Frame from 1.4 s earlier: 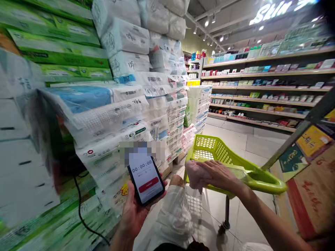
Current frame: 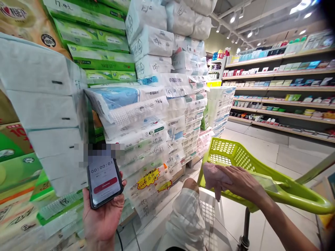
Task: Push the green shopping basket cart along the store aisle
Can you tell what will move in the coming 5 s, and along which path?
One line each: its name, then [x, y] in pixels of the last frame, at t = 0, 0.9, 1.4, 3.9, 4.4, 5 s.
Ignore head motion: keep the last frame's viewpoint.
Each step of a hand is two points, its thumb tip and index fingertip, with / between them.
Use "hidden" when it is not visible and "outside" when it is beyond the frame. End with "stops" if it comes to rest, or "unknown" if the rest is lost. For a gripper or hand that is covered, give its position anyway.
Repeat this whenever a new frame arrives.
black smartphone: [104, 176] [101, 161] [101, 160] [103, 150] [103, 150] hidden
pink cloth: [215, 177] [213, 177] [214, 177] [214, 178] [213, 175] [265, 201]
tall white tissue multipack: [50, 119] [50, 119] [50, 119] [59, 111] [85, 153] hidden
left hand: [86, 188]/[105, 171] [87, 173]/[92, 160] [84, 169]/[95, 158] [95, 160]/[44, 175] [150, 158]/[130, 155] [260, 213]/[240, 180]
right hand: [221, 181]/[215, 168] [220, 180]/[214, 167] [220, 181]/[215, 167] [222, 181]/[216, 167] [221, 175]/[215, 166] [297, 204]/[272, 194]

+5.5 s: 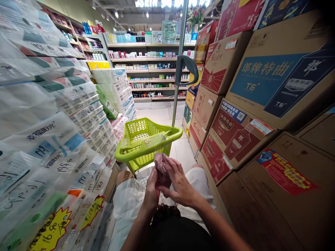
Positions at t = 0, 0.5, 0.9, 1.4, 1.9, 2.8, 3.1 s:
pink cloth: [162, 169] [177, 137] [156, 139] [163, 132] [157, 138] [146, 134] [150, 140]
green shopping basket cart: [146, 141] [144, 140] [144, 138] [146, 136] [147, 133] [148, 138] [147, 137]
left hand: [157, 168]/[161, 160] [130, 148]/[131, 149] [135, 145]/[136, 151] [137, 142]/[139, 146] [153, 140]/[153, 134] [143, 132]/[138, 119] [150, 146]/[151, 134]
right hand: [162, 182]/[162, 161] [178, 146]/[177, 134] [162, 143]/[153, 138] [163, 139]/[158, 131] [171, 129]/[169, 131] [168, 131]/[167, 135] [168, 132]/[167, 135]

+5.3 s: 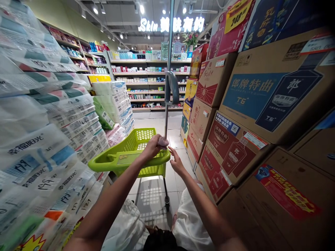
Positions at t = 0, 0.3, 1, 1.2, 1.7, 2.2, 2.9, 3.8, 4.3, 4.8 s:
pink cloth: [163, 142] [158, 141] [160, 149] [156, 130] [158, 141] [157, 138] [163, 134] [162, 151] [154, 161] [163, 160]
left hand: [162, 144]/[163, 140] [154, 145]/[159, 140] [158, 151]/[159, 147] [155, 137]/[153, 132] [161, 147]/[162, 141] [159, 146]/[159, 139] [169, 136]/[165, 133] [163, 156]/[161, 150] [148, 170]/[152, 159] [159, 166]/[163, 159]
right hand: [170, 162]/[168, 147] [164, 154]/[160, 144] [162, 145]/[159, 146] [163, 145]/[160, 148] [166, 146]/[161, 147] [164, 146]/[160, 149] [162, 148]/[158, 149] [160, 149]/[158, 147] [163, 146]/[158, 148] [163, 147]/[158, 148]

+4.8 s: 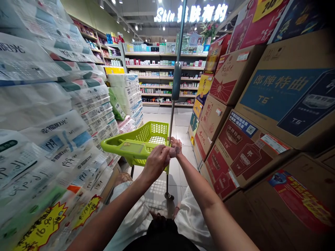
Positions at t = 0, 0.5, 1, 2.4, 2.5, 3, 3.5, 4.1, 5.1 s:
pink cloth: [171, 152] [172, 153] [158, 154] [140, 140] [145, 140] [146, 137] [148, 137] [147, 137] [154, 148]
green shopping basket cart: [143, 144] [146, 142] [144, 142] [153, 144] [154, 144] [155, 140] [159, 140] [157, 140] [156, 139]
left hand: [167, 157]/[171, 151] [167, 158]/[172, 153] [149, 158]/[156, 151] [140, 143]/[143, 139] [143, 143]/[146, 138] [143, 141]/[146, 136] [145, 139]/[148, 134] [146, 143]/[150, 135] [152, 153]/[154, 145]
right hand: [171, 140]/[166, 141] [174, 139]/[170, 139] [174, 147]/[166, 149] [174, 148]/[173, 152] [176, 147]/[174, 151] [178, 142]/[177, 146] [181, 141]/[178, 145] stops

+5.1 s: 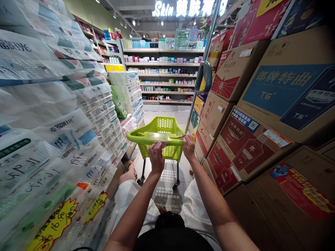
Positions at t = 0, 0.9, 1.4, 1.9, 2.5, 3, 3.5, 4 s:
pink cloth: [159, 145] [152, 149] [144, 148] [139, 143] [158, 148] [141, 140] [131, 133] [144, 134]
left hand: [157, 150]/[159, 142] [151, 149]/[144, 145] [161, 143]/[157, 139] [154, 141]/[150, 136] [154, 147]/[150, 145] [143, 145]/[140, 139] [145, 133]/[144, 135] [151, 133]/[142, 139]
right hand: [185, 139]/[181, 142] [182, 139]/[178, 143] [181, 139]/[178, 143] [181, 139]/[178, 143] [182, 139]/[178, 143] [184, 139]/[180, 142] [170, 135]/[171, 139] [172, 136]/[173, 139]

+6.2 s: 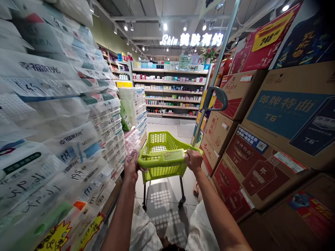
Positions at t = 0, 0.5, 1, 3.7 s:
pink cloth: [132, 158] [135, 163] [142, 157] [156, 163]
left hand: [138, 152]/[134, 157] [137, 155]/[139, 159] [153, 157]/[149, 158] [162, 163]/[162, 165]
right hand: [187, 154]/[188, 158] [190, 154]/[190, 158] [192, 155]/[192, 158] [193, 154]/[188, 150]

